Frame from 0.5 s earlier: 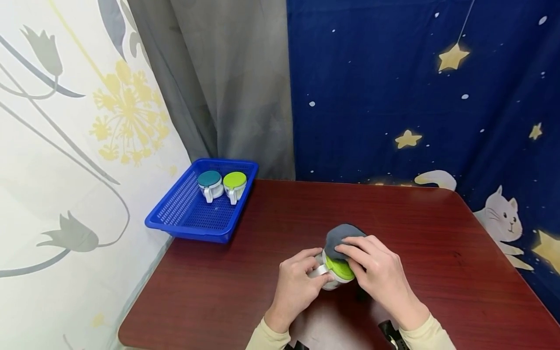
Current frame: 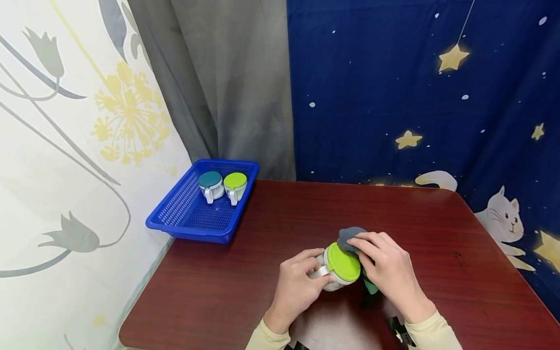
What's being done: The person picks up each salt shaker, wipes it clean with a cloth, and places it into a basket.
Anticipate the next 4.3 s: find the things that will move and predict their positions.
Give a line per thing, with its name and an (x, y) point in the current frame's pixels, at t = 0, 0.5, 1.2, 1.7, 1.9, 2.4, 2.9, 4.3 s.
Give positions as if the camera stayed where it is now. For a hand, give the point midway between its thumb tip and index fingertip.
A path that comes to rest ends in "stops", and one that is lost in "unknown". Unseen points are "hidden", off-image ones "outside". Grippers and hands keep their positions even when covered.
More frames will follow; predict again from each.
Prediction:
salt shaker with lime green lid: (339, 265) (345, 268) (342, 278) (340, 278) (341, 273) (339, 267) (337, 263) (311, 232)
gray and green cleaning cloth: (357, 247) (362, 250) (346, 244) (344, 244) (345, 242) (353, 248) (355, 247) (350, 249)
left hand: (322, 280) (330, 282) (333, 282) (332, 279) (327, 282) (326, 278) (324, 272) (293, 240)
right hand: (348, 249) (356, 250) (336, 260) (335, 258) (337, 254) (344, 248) (345, 250) (348, 253)

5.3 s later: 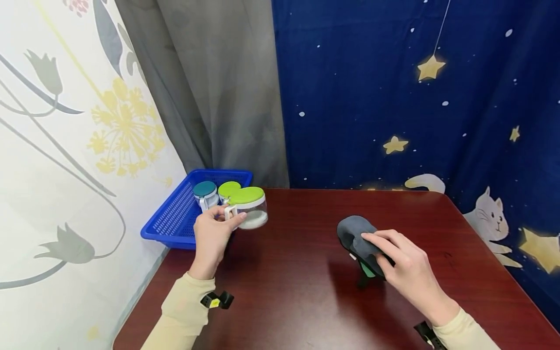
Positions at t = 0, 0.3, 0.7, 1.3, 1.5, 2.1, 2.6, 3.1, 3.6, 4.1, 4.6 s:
salt shaker with lime green lid: (248, 207) (228, 200) (210, 194) (207, 204) (209, 207) (210, 210) (210, 211) (210, 212) (211, 211) (212, 207) (209, 212)
gray and green cleaning cloth: (361, 245) (371, 241) (379, 240) (383, 243) (386, 245) (394, 248) (393, 249) (396, 248) (399, 250) (398, 253) (400, 260)
left hand: (234, 213) (215, 208) (200, 202) (199, 207) (201, 210) (202, 214) (199, 218) (198, 219) (201, 212) (215, 207) (240, 218)
right hand: (368, 245) (376, 241) (384, 238) (386, 237) (388, 238) (394, 239) (392, 240) (395, 238) (395, 235) (397, 236) (393, 247)

